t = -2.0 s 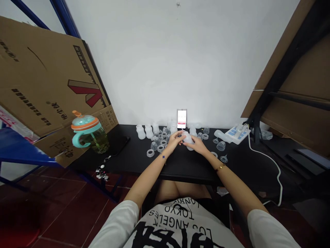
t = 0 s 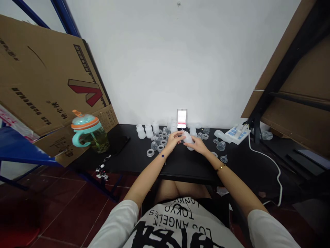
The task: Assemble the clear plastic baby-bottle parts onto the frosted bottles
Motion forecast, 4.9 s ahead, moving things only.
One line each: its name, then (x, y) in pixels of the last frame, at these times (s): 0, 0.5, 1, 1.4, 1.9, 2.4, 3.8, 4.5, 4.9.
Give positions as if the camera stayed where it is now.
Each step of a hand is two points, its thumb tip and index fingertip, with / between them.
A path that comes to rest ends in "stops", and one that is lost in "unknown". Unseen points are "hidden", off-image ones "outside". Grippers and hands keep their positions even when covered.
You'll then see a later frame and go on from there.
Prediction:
frosted baby bottle with nipple collar: (188, 141) (189, 141) (189, 141) (189, 141) (189, 142) (188, 142) (188, 143) (182, 139) (182, 140)
left hand: (186, 137)/(184, 133) (185, 136)/(184, 132) (185, 136)/(184, 133) (185, 137)/(184, 133) (186, 137)/(184, 134) (185, 136)/(183, 133) (190, 148)/(190, 140) (185, 138)/(183, 135) (184, 135)/(183, 135)
right hand: (185, 143)/(187, 142) (185, 143)/(187, 142) (185, 144)/(185, 141) (185, 144)/(185, 141) (185, 145)/(184, 141) (184, 144)/(185, 141) (203, 129)/(202, 131) (185, 135)/(182, 130) (186, 137)/(182, 134)

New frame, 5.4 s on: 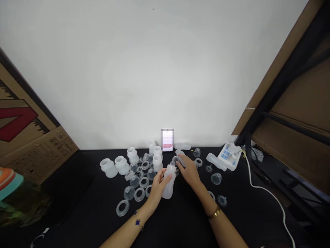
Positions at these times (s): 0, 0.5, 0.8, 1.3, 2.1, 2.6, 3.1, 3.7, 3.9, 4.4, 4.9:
clear dome bottle cap: (177, 161) (186, 159) (182, 159) (182, 161) (178, 163) stops
left hand: (172, 174)/(170, 171) (174, 176)/(173, 174) (173, 175)/(174, 174) (172, 173)/(177, 176) stops
right hand: (178, 162)/(176, 155) (187, 157)/(187, 154) (186, 157)/(185, 157) (188, 156)/(184, 155) (182, 160)/(176, 158) stops

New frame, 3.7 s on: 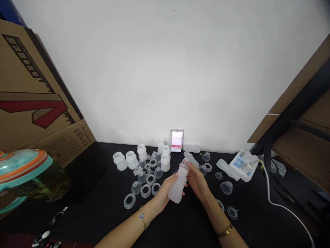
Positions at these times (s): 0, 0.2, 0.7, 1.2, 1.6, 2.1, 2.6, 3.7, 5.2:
left hand: (177, 173)/(183, 177) (177, 173)/(183, 177) (178, 173)/(184, 179) (176, 173)/(183, 179) (176, 173)/(183, 179) (176, 173)/(183, 179) (175, 172)/(184, 178) (174, 170)/(182, 177) (172, 167)/(181, 177)
right hand: (189, 163)/(183, 160) (188, 163)/(184, 161) (189, 163)/(184, 160) (189, 163)/(184, 160) (189, 163)/(184, 160) (188, 163)/(183, 161) (187, 164)/(183, 162) (185, 165)/(181, 162) (182, 168)/(178, 162)

